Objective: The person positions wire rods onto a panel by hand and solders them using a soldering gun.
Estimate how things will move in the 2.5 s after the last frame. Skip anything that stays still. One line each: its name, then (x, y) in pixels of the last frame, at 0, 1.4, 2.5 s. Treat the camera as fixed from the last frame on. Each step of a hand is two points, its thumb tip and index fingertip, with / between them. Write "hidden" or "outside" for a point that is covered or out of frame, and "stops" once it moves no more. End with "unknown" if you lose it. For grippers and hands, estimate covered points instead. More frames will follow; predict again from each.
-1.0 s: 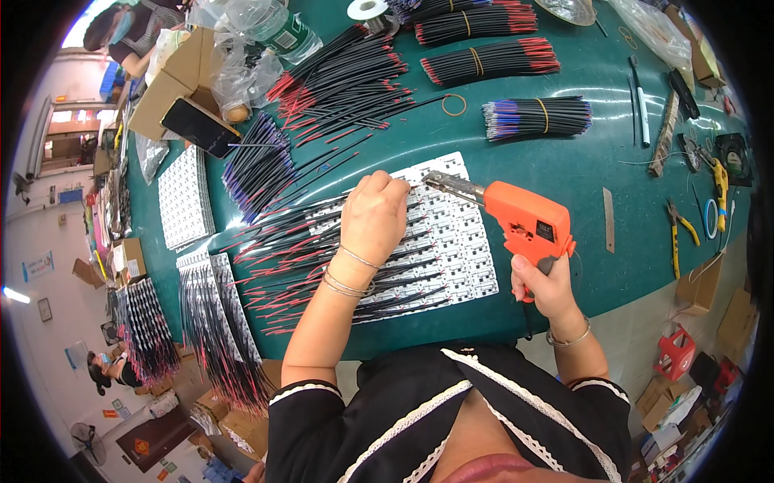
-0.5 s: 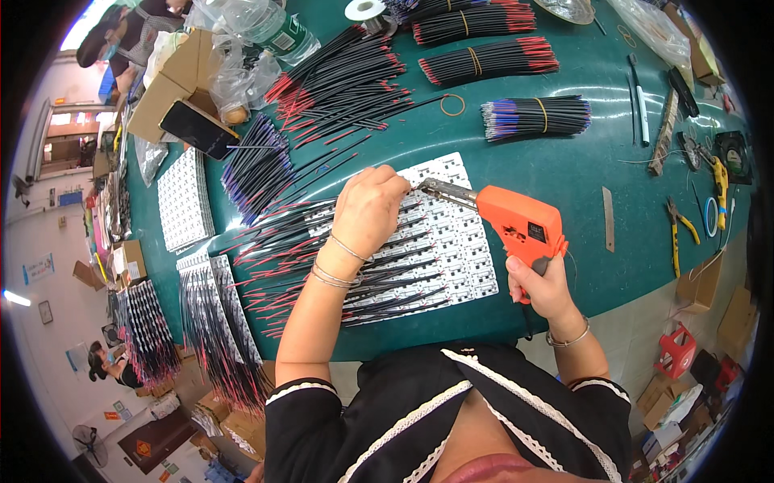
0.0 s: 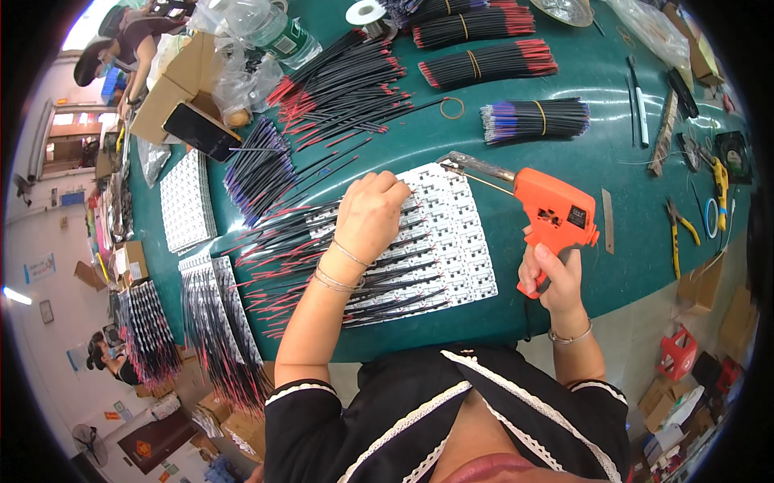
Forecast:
orange soldering gun: (550, 208) (559, 202) (552, 189)
bunch of black wires with red tips: hidden (266, 47) (377, 133)
left hand: (399, 199)/(403, 195) (283, 47)/(293, 40) (377, 149)/(370, 138)
right hand: (541, 246)/(527, 230) (551, 235)/(535, 215) (539, 230)/(524, 207)

